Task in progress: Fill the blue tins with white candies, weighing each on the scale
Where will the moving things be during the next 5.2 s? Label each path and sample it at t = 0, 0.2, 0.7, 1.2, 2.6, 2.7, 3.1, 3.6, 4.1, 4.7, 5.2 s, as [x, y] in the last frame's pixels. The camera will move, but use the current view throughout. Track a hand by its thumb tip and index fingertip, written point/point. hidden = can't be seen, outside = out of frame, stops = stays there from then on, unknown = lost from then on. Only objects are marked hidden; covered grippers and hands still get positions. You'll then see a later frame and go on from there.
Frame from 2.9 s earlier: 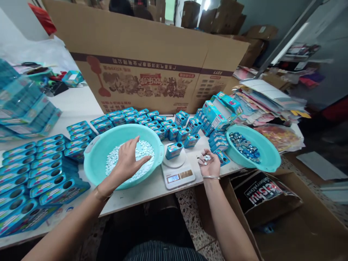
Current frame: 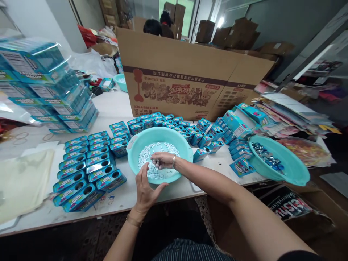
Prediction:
blue candy tin: [201, 154] [201, 154] [201, 154] [201, 154] [205, 149] [205, 149] [204, 153] [204, 154] [204, 153] stops
handful of white candies: hidden hidden [161, 158] hidden [215, 143] [214, 143] [231, 142] [238, 156] [231, 158] stops
left hand: [166, 181]/[147, 164] [165, 180]/[145, 164] [165, 181]/[145, 165] [165, 181]/[144, 165] [208, 153]/[208, 145] [208, 152]/[208, 146] [207, 152]/[202, 140] [195, 151]/[195, 146] [201, 152]/[203, 149] [205, 149]/[204, 151] [209, 148]/[206, 150]

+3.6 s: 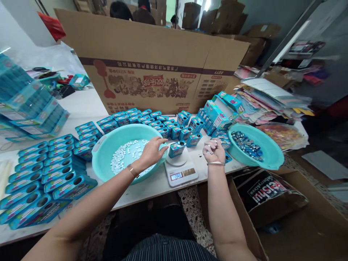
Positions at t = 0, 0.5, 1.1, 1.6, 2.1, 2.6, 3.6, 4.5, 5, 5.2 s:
blue candy tin: [177, 149] [178, 148] [180, 147] [180, 147] [180, 151] [177, 150] [184, 146] [198, 147] [183, 144] [180, 148]
handful of white candies: [211, 148] [205, 151] [207, 151] [207, 153] [203, 154] [203, 155] [204, 159] [199, 152] [207, 157] [208, 158]
left hand: [167, 147]/[168, 141] [175, 147]/[178, 144] [180, 144]/[180, 145] [184, 142]/[182, 144] [190, 138]/[188, 140] [202, 154]/[201, 158] [184, 151]/[185, 143] [194, 151]/[194, 150] [184, 148]/[181, 140] [180, 150]/[177, 141]
right hand: [216, 137]/[217, 141] [211, 139]/[212, 143] [212, 142]/[213, 145] [212, 143]/[212, 145] [206, 145]/[208, 147] unknown

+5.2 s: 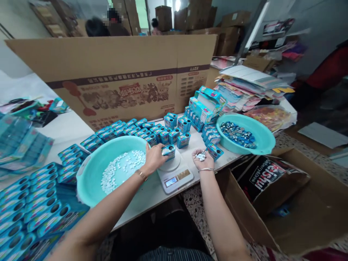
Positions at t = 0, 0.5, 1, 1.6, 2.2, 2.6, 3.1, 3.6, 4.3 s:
handful of white candies: [200, 156] [200, 155] [200, 156] [194, 151] [175, 141] [174, 140] [174, 136] stops
left hand: [170, 154]/[165, 145] [166, 152]/[153, 133] [169, 154]/[162, 135] [170, 155]/[166, 141] [174, 151]/[173, 143] [174, 151]/[173, 143] [174, 151]/[173, 142] [173, 152]/[171, 142] [173, 152]/[169, 141]
right hand: [205, 150]/[205, 151] [204, 150]/[204, 149] [203, 148]/[204, 149] [197, 142]/[197, 145] [176, 126]/[174, 133] [176, 125]/[173, 132] [179, 123]/[175, 129] stops

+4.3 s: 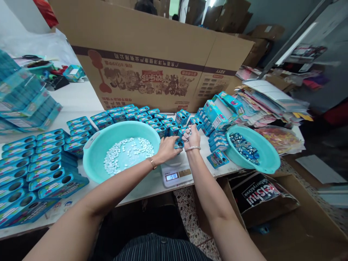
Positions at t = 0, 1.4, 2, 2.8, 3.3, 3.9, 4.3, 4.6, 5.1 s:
blue candy tin: [178, 145] [195, 143] stops
blue candy tin: [217, 159] [213, 155] [175, 149] [175, 149] [176, 149] [183, 148] [194, 145] [195, 145] [180, 145]
handful of white candies: [188, 134] [254, 179] [212, 158] [195, 139] [205, 148] [200, 155] [195, 156] [197, 154] [203, 158]
left hand: [181, 149]/[180, 138] [213, 160]/[211, 153] [180, 155]/[168, 125] [173, 155]/[165, 133] [176, 154]/[172, 137] [182, 152]/[185, 144] [188, 148]/[191, 147] [188, 148]/[191, 146] [179, 148]/[178, 140]
right hand: [197, 121]/[190, 127] [267, 171]/[261, 175] [215, 147]/[217, 153] [201, 126]/[197, 132] [210, 141]/[209, 143] [206, 149]/[205, 150] [198, 149]/[199, 147] [201, 149]/[201, 147] [205, 151]/[208, 152]

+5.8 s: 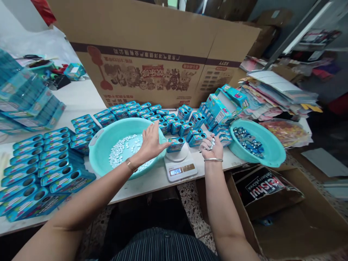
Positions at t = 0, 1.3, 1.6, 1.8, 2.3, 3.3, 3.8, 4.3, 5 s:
blue candy tin: [176, 144] [178, 140] hidden hidden hidden [202, 138] [204, 145] stops
blue candy tin: [199, 119] [199, 119] [199, 119] [199, 119] [199, 119] [199, 119] [202, 115] [205, 111] [181, 143]
blue candy tin: [196, 121] [196, 121] [196, 121] [196, 121] [196, 121] [196, 121] hidden hidden [179, 150]
handful of white candies: [209, 144] [189, 129] [193, 135] [196, 138] [206, 148] [226, 168] [235, 177] [232, 178] [228, 180]
left hand: [170, 143]/[160, 120] [180, 139]/[180, 132] [192, 136]/[192, 137] [194, 138]/[192, 144] [199, 146]/[197, 150] [200, 147]/[206, 136] [204, 124]/[213, 109] [205, 118]/[212, 109] [180, 151]/[183, 134]
right hand: [216, 135]/[214, 136] [196, 120]/[191, 123] [196, 127]/[195, 128] [198, 129]/[198, 131] unknown

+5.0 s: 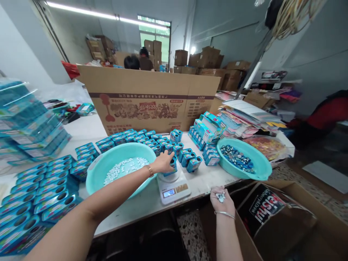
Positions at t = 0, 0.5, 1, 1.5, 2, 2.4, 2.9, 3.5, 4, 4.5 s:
blue candy tin: [172, 162] [174, 164] [169, 165] [169, 165] [169, 165] [169, 164] [151, 145] [124, 153] [159, 150] [168, 162]
blue candy tin: [170, 169] [171, 169] [149, 196] [145, 204] [150, 196] [143, 199] stops
handful of white candies: [220, 196] [216, 194] [200, 180] [189, 157] [187, 153] [191, 169] [170, 159] [134, 160] [187, 163] [207, 171]
left hand: [171, 170]/[174, 154] [172, 171]/[172, 154] [148, 201]/[153, 187] [137, 214]/[147, 196] [148, 204]/[153, 188] [165, 173]/[162, 157] [152, 148]/[153, 141] [117, 155]/[126, 153] [159, 152]/[156, 144] [168, 163]/[155, 140]
right hand: [221, 187]/[225, 189] [216, 185]/[220, 187] [201, 168]/[203, 172] [191, 149]/[189, 151] [189, 145]/[187, 148] [193, 160]/[194, 161] [175, 152]/[172, 151] [138, 153]/[136, 152] [188, 156]/[188, 155] [207, 161]/[207, 161]

